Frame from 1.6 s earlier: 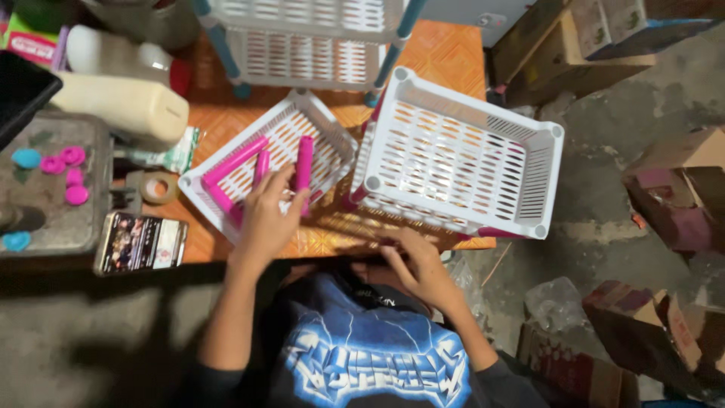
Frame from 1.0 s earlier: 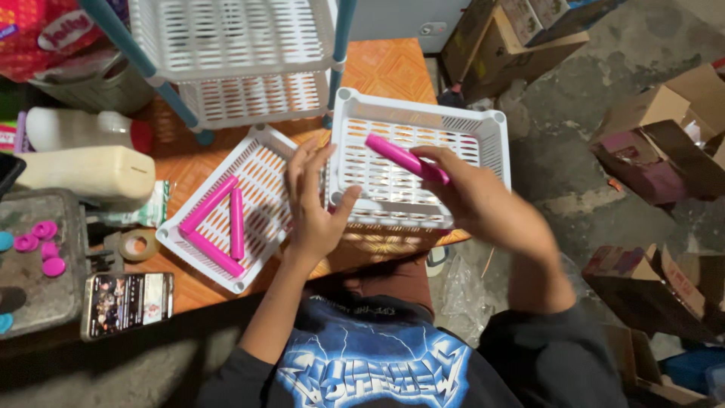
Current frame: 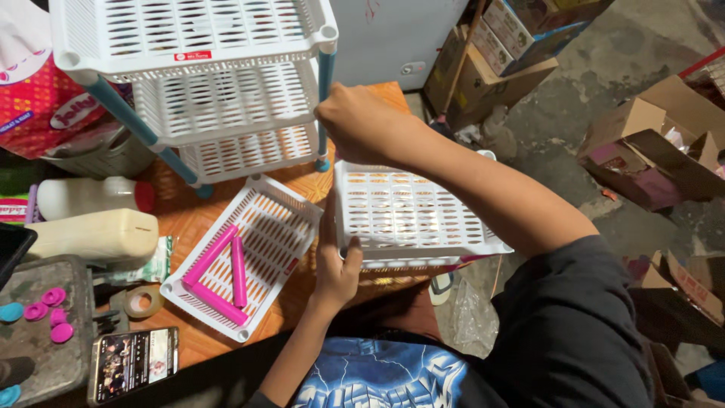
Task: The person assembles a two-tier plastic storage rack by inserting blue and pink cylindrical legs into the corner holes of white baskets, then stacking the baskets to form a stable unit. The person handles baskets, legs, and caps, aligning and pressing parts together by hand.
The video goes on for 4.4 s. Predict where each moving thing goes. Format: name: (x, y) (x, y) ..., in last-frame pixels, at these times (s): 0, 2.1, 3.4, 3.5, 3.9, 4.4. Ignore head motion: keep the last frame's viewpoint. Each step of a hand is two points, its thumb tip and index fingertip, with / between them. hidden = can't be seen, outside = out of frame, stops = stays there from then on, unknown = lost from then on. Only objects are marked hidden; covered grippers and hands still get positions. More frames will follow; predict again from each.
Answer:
pink plastic tube leg: hidden (343, 136) (339, 114) stops
pink plastic tube leg: (239, 272) (239, 272) (244, 242) (243, 243) (303, 237) (457, 127)
pink plastic tube leg: (210, 255) (210, 255) (230, 240) (230, 241) (281, 248) (378, 195)
left hand: (358, 238)/(335, 196) (355, 237)/(332, 196) (242, 250)/(228, 234) (239, 250)/(226, 236) (295, 232)/(308, 211) (386, 189)/(395, 162)
right hand: (342, 137)/(345, 129) (267, 55)/outside (356, 205)/(349, 206) (365, 205)/(354, 204) (350, 267)/(339, 243) (481, 164)/(478, 129)

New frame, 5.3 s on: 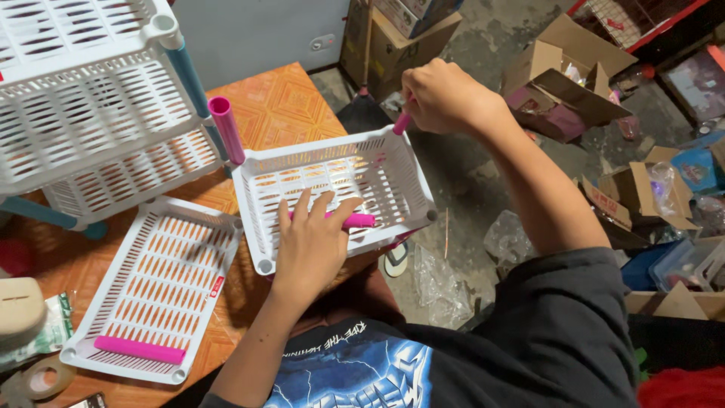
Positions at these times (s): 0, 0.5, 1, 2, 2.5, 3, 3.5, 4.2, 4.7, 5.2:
pink plastic tube leg: (404, 118) (413, 103) (405, 120) (398, 101) stops
pink plastic tube leg: (332, 220) (331, 220) (329, 221) (474, 205) (445, 218) (433, 214) (420, 209) stops
pink plastic tube leg: (139, 350) (139, 350) (139, 350) (139, 350) (139, 350) (139, 350) (139, 350) (145, 339) (136, 301) (192, 267)
left hand: (339, 231)/(354, 199) (340, 230)/(351, 201) (335, 231)/(353, 193) (381, 250)/(384, 220) (383, 250)/(384, 223) (382, 252)/(383, 221) (367, 249)/(365, 215) (169, 330)/(169, 324) (153, 304)/(142, 295) (196, 268)/(210, 248)

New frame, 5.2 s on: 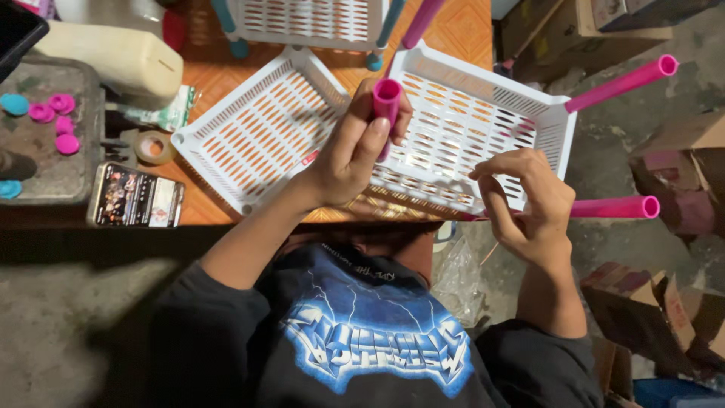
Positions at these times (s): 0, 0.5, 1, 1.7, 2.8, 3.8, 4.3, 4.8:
pink plastic tube leg: (384, 118) (402, 137) (394, 133) hidden (390, 136) stops
white slotted basket with red label: (266, 133) (266, 133) (266, 133) (266, 133) (267, 127) outside outside outside
left hand: (388, 121)/(405, 112) (398, 146)/(410, 147) (426, 142)/(402, 147) (547, 157)/(591, 25) (291, 185)/(295, 160) (403, 147)/(414, 127) unknown
right hand: (491, 183)/(488, 171) (482, 183)/(481, 172) (453, 181)/(454, 163) (444, 180)/(458, 178) (440, 177)/(444, 169) (719, 235)/outside outside outside

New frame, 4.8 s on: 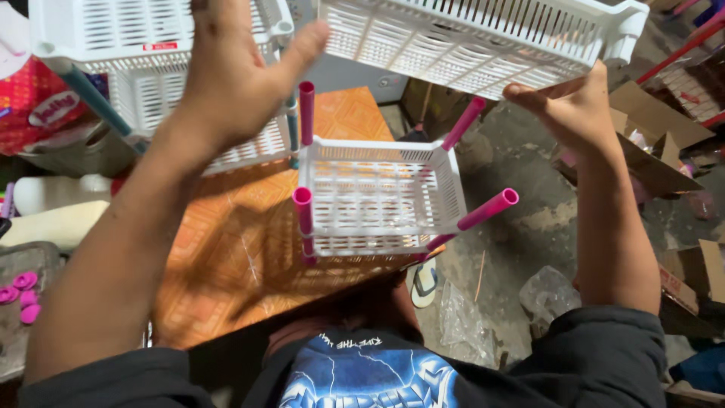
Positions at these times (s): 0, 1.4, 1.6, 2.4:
white slotted basket with red label: (470, 40) (456, 45) (463, 45) (456, 52)
left hand: (321, 48)/outside (288, 143)/(305, 95) (298, 54)/(289, 9) (335, 93)/(309, 26)
right hand: (506, 90)/(523, 58) (500, 88)/(514, 63) (508, 91)/(520, 60) (505, 100)/(515, 71)

